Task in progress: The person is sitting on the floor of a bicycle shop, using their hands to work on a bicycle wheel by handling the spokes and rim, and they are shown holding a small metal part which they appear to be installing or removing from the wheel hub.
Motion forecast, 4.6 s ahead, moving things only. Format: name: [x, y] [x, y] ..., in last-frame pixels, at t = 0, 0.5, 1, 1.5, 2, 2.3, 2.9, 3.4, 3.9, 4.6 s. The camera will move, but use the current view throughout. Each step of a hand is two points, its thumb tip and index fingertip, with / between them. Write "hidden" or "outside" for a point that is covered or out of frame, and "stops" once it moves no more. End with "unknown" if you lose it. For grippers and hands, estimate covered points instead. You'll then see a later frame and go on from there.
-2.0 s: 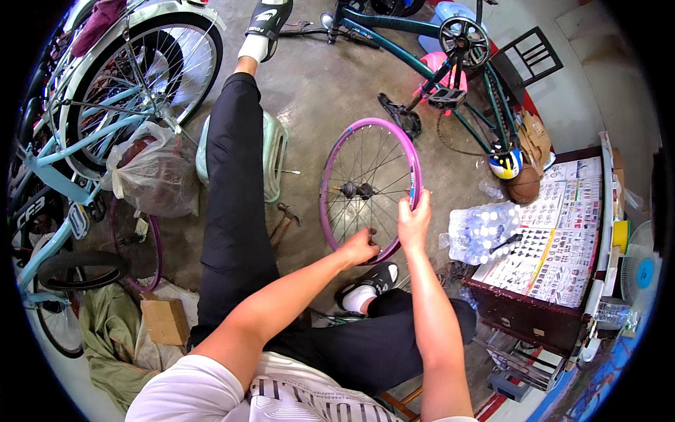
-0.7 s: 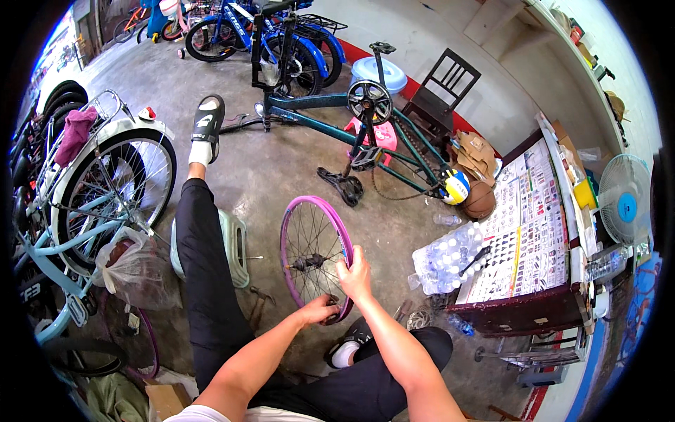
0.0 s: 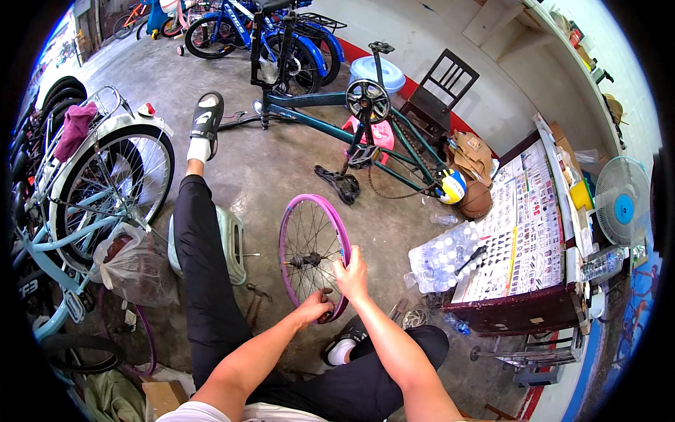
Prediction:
small metal spoke wrench: [325, 299] [326, 301] [329, 302] [331, 307] [334, 303] [341, 302] [334, 307] [330, 307] [328, 307] [323, 308]
left hand: [334, 307]/[331, 292] [335, 308]/[327, 304] [334, 307]/[330, 296] [331, 303]/[329, 303] [330, 298]/[330, 298] [337, 298]/[337, 298] [339, 302]/[336, 303] [333, 306]/[329, 303] stops

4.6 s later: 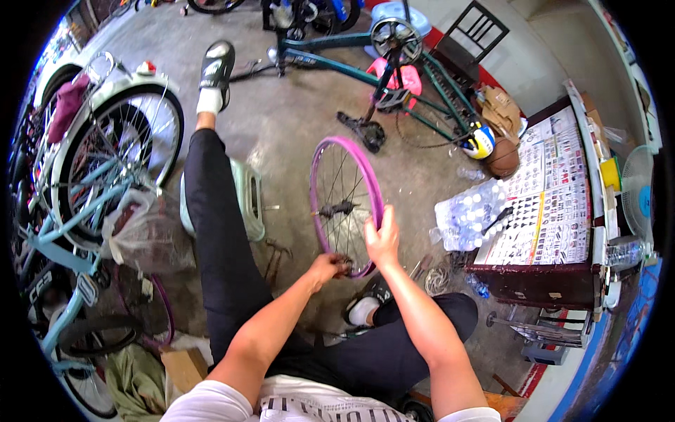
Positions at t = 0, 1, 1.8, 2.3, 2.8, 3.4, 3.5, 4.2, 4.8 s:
small metal spoke wrench: [346, 265] [340, 259] [338, 252] [337, 255] [338, 252] [344, 264] [345, 264] [345, 260] [342, 254]
left hand: [348, 265]/[349, 260] [345, 255]/[341, 258] stops

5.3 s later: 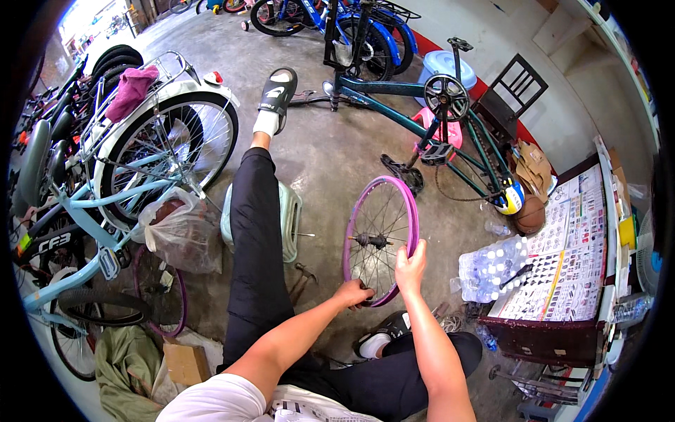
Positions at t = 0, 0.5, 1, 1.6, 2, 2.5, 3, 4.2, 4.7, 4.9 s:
small metal spoke wrench: [365, 289] [367, 291] [366, 282] [365, 289] [368, 294] [367, 290] [365, 285] [376, 296] [381, 296] [383, 297]
left hand: [375, 292]/[364, 294] [377, 293]/[369, 296] [373, 290]/[364, 286] [370, 288]/[363, 288] [375, 290]/[372, 292] [373, 294]/[357, 294] [375, 288]/[360, 288] [376, 295]/[378, 292] [378, 295]/[376, 293] [381, 295]/[381, 297]

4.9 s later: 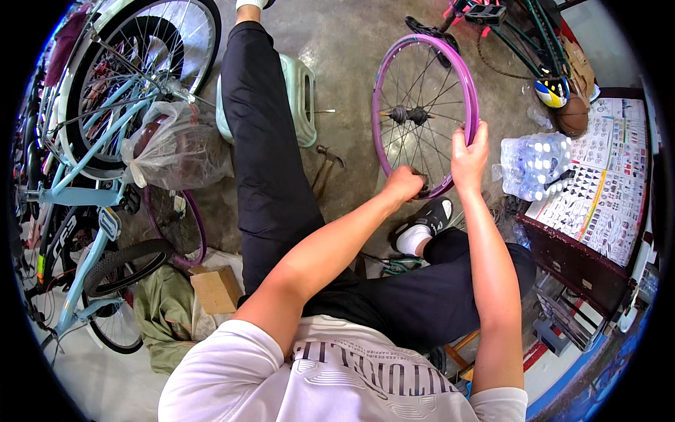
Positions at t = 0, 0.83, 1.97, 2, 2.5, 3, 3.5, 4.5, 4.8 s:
purple-rimmed bicycle wheel: [422, 116] [412, 120] [395, 113] [398, 115] [404, 118] [400, 116] [414, 119] [404, 117] [392, 116]
left hand: [421, 180]/[420, 182] [410, 182]/[408, 171] [407, 180]/[406, 181] [408, 182]/[406, 184] [409, 178]/[402, 168] [419, 176]/[411, 171] [420, 178]/[410, 166] [419, 173]/[406, 168] [410, 169]/[404, 154]
right hand: [460, 129]/[466, 128] [425, 141]/[439, 138] [407, 131]/[423, 125] [409, 130]/[424, 124] [426, 133]/[436, 128] [433, 127]/[441, 115] [451, 134]/[471, 121] [441, 128]/[453, 114] [429, 126]/[441, 110]

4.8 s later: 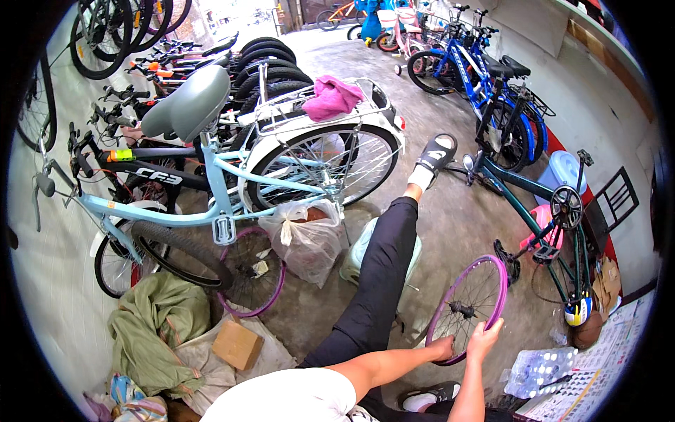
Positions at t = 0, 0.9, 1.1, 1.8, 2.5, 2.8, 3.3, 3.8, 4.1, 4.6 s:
purple-rimmed bicycle wheel: [466, 310] [479, 313] [479, 315] stops
left hand: [451, 352]/[452, 341] [458, 355]/[454, 359] [459, 359]/[451, 362] [456, 361]/[461, 358] [463, 359]/[461, 351] [456, 351]/[452, 359] [450, 357]/[446, 359] [462, 354]/[460, 355] [460, 350]/[454, 360] [460, 355]/[458, 360]
right hand: [484, 324]/[496, 316] [496, 325]/[502, 325] [496, 329]/[501, 328] [493, 335]/[498, 334] [488, 338]/[494, 338] [483, 335]/[491, 335] [477, 334]/[486, 333] [485, 333]/[494, 333] stops

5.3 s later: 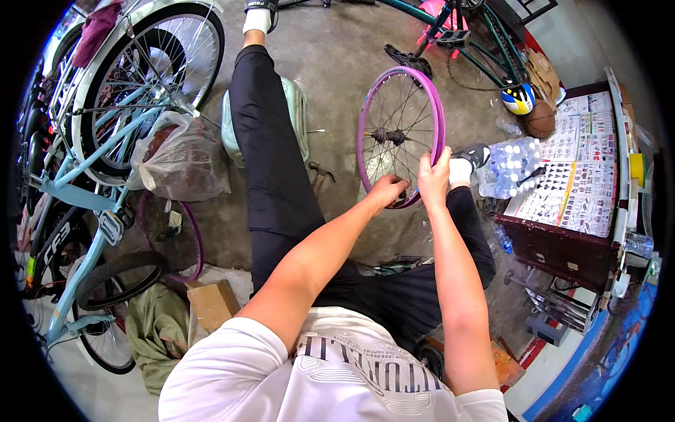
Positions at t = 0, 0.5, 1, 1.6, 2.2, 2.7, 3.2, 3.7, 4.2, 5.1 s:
purple-rimmed bicycle wheel: [400, 136] [395, 137] [400, 149] [408, 145] stops
small metal spoke wrench: [403, 193] [392, 190] [390, 202] [371, 187] [390, 203] stops
left hand: [408, 182]/[405, 187] [400, 194]/[392, 194] [395, 210]/[390, 205] [374, 190]/[369, 185] [391, 201]/[391, 194] [401, 207]/[389, 195] [400, 207]/[396, 184] [398, 206]/[389, 196] [393, 204]/[394, 183] [397, 203]/[396, 200]
right hand: [427, 154]/[435, 152] [416, 157]/[426, 156] [430, 125]/[435, 123] [445, 152]/[451, 151] [441, 152]/[449, 152] [439, 152]/[446, 151] [440, 149]/[446, 148] stops

